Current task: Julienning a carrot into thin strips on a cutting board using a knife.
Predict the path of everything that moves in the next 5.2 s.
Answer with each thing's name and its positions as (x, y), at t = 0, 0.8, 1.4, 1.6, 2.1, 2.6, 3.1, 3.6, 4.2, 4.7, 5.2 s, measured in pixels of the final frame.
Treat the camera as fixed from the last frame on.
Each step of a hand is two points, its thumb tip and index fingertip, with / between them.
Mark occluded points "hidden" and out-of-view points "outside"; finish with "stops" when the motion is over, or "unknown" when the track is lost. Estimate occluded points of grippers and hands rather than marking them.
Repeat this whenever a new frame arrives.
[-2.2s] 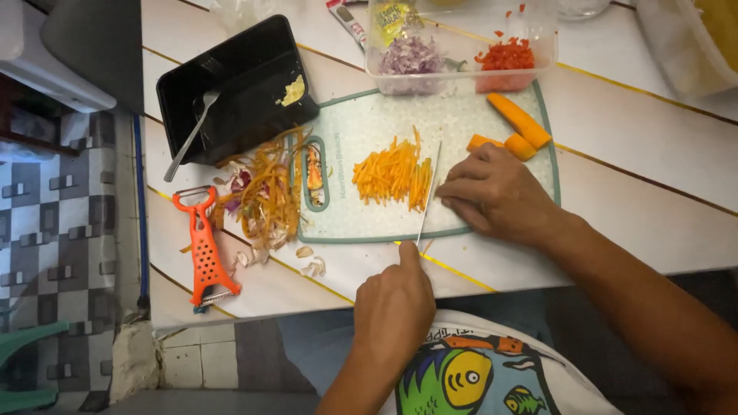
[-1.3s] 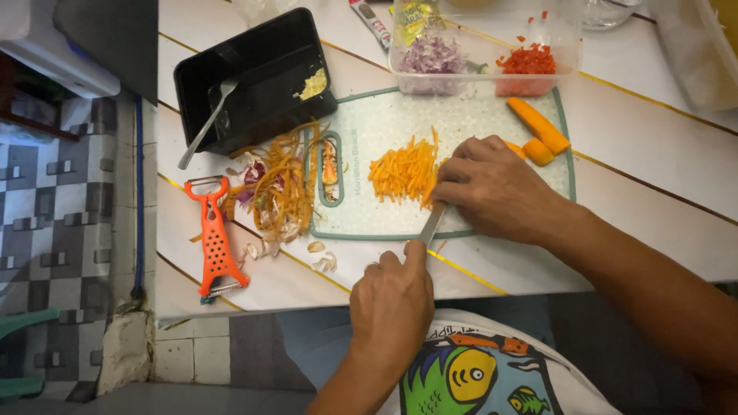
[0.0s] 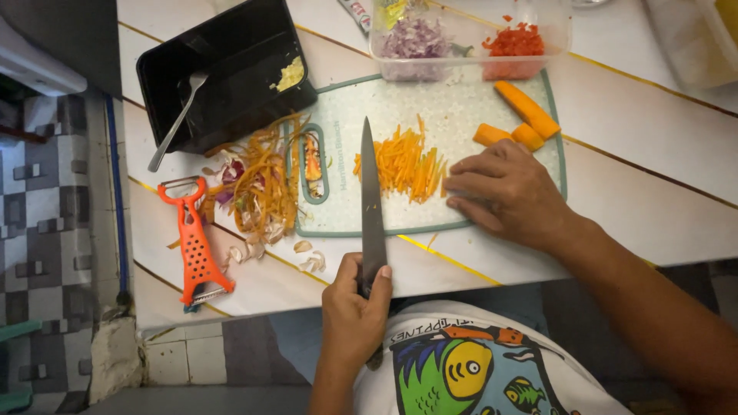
kitchen knife: (372, 225) (433, 226) (435, 222) (434, 221) (422, 217) (410, 207) (392, 211) (361, 216) (353, 218) (377, 215) (372, 217)
short peeled carrot piece: (492, 136) (492, 136) (492, 136) (492, 136) (492, 136) (492, 136) (492, 136) (492, 136) (492, 136) (480, 132) (472, 164)
left hand: (386, 270)/(382, 278) (425, 276)/(419, 285) (426, 280)/(423, 280) (418, 287)/(421, 277) (408, 272)/(405, 274) (390, 255)/(385, 253) (387, 266)/(374, 256) (374, 264)/(370, 273) (367, 266)/(366, 272) (384, 265)/(381, 275) (379, 263)/(381, 270)
right hand: (448, 197)/(445, 187) (451, 195)/(451, 189) (447, 193)/(449, 186) (445, 191)/(446, 188) (436, 188)/(437, 184) (455, 175)/(427, 177) (450, 172)/(441, 137) (428, 240)/(429, 242) (447, 177)/(421, 184) (475, 134)/(479, 121) (497, 166)/(473, 147)

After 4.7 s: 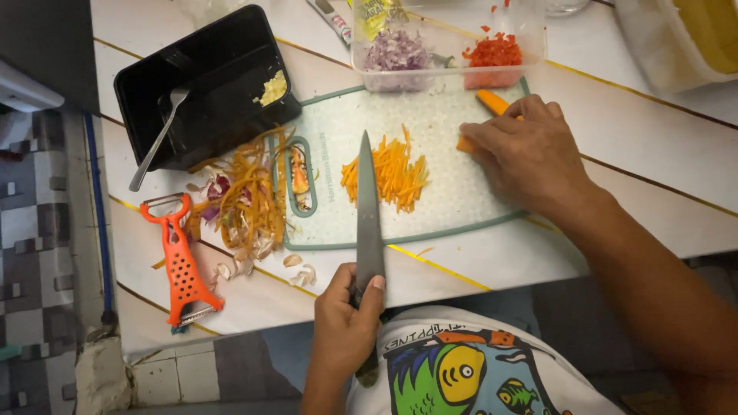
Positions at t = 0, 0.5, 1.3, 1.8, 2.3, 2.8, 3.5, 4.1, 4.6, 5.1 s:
kitchen knife: (369, 231) (364, 232) (381, 232) (385, 232) (370, 228) (362, 231) (406, 240) (408, 234) (401, 232) (401, 234)
short peeled carrot piece: (468, 144) (461, 177) (446, 164) (449, 169) (452, 174) (455, 178) (464, 184) (452, 193) (453, 184) (443, 199)
left hand: (378, 281)/(376, 291) (373, 279)/(375, 286) (384, 279)/(393, 280) (382, 279)/(377, 262) (335, 278)/(344, 250) (364, 287)/(370, 279) (402, 292)/(404, 283) (405, 285)/(403, 287) (397, 285)/(397, 285) (399, 286)/(398, 286)
right hand: (463, 146)/(466, 133) (486, 178)/(462, 160) (446, 184)/(433, 174) (425, 191)/(408, 184) (417, 188)/(392, 193) (458, 187)/(444, 174) (474, 198)/(473, 185) (454, 204)/(448, 179) (461, 190)/(451, 176) (458, 198)/(444, 187)

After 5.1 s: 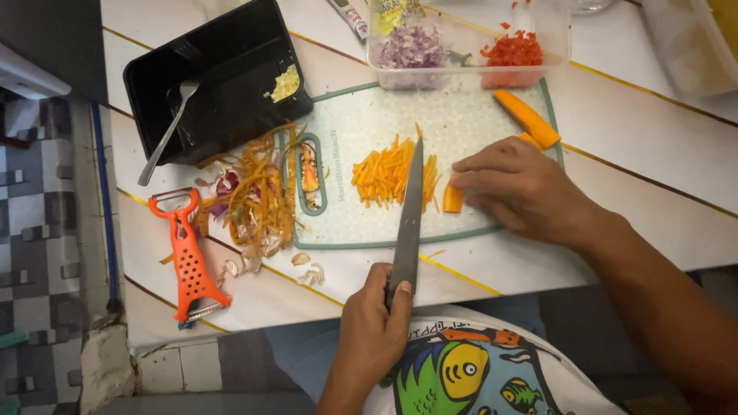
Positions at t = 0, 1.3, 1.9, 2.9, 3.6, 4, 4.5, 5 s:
kitchen knife: (408, 231) (405, 231) (376, 228) (414, 224) (405, 225) (408, 226) (436, 224) (447, 228)
short peeled carrot piece: (453, 196) (462, 186) (461, 188) (460, 184) (463, 185) (464, 187) (461, 181) (458, 181)
left hand: (405, 283)/(405, 283) (402, 283)/(399, 276) (377, 284)/(377, 282) (414, 276)/(408, 266) (403, 277)/(399, 276) (407, 278)/(402, 277) (431, 279)/(424, 268) (427, 294)/(430, 279)
right hand: (468, 195)/(454, 184) (465, 185)/(470, 158) (460, 200)/(442, 204) (459, 208)/(459, 186) (462, 213)/(453, 170) (459, 220)/(439, 168) (461, 205)/(461, 186) (458, 203)/(460, 188)

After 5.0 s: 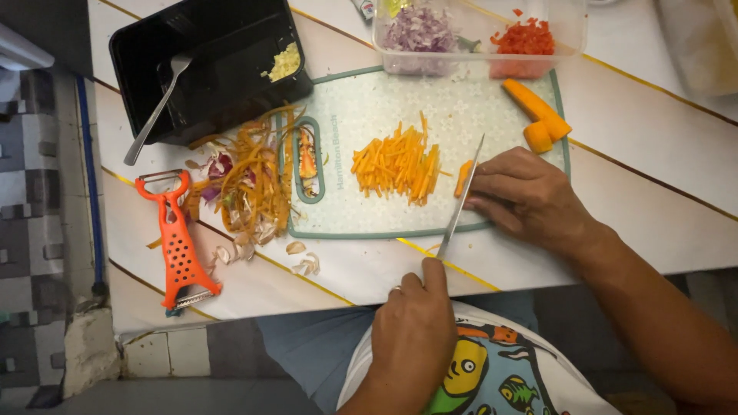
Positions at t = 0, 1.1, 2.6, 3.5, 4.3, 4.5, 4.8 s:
kitchen knife: (451, 227) (450, 226) (454, 210) (454, 219) (451, 208) (455, 215) (454, 216)
left hand: (428, 293)/(431, 279) (428, 298)/(431, 279) (430, 276)/(439, 263) (428, 295)/(438, 279) (440, 268)/(438, 265) (444, 275)/(439, 272) (430, 290)/(437, 273)

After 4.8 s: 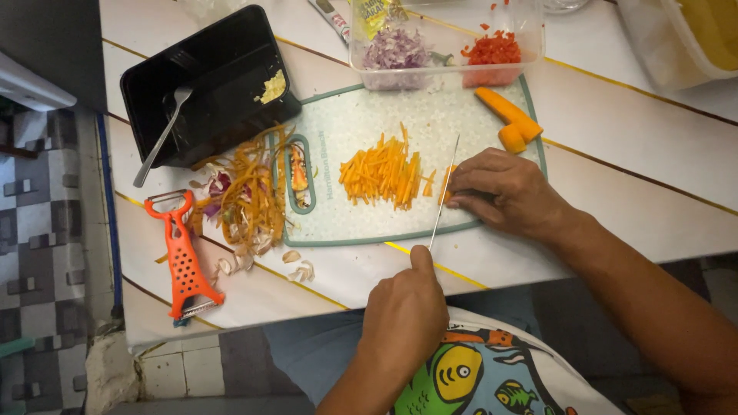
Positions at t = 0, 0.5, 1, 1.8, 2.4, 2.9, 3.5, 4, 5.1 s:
kitchen knife: (437, 222) (441, 208) (437, 218) (435, 210) (440, 221) (435, 211) (440, 223) (433, 215) (436, 222)
left hand: (417, 295)/(424, 278) (424, 274)/(427, 253) (427, 274)/(424, 273) (423, 267)/(420, 259) (418, 289)/(426, 274) (424, 263)/(423, 257) (419, 291)/(427, 277) (427, 267)/(422, 264) (429, 273)/(426, 276)

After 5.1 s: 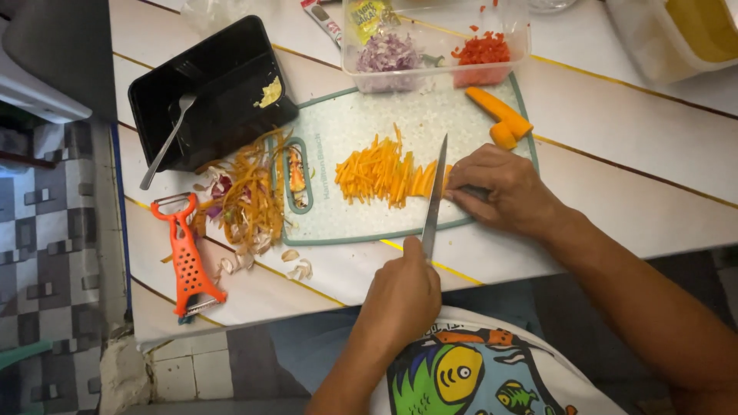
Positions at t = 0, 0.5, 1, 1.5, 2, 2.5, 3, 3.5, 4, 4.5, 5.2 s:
left hand: (424, 268)/(422, 272) (422, 266)/(421, 272) (418, 287)/(422, 270) (411, 267)/(410, 268) (410, 286)/(417, 274) (420, 270)/(421, 256) (419, 272)/(413, 271) (423, 268)/(418, 272) (422, 268)/(413, 271) (424, 265)/(419, 271) (423, 274)/(420, 273)
right hand: (445, 193)/(446, 186) (446, 192)/(447, 188) (448, 191)/(447, 185) (446, 190)/(446, 185) (448, 191)/(447, 183) (449, 191)/(451, 189) (450, 183)/(451, 179) (448, 181)/(449, 177) (457, 178)/(450, 171) (451, 183)/(449, 173) (448, 183)/(446, 178)

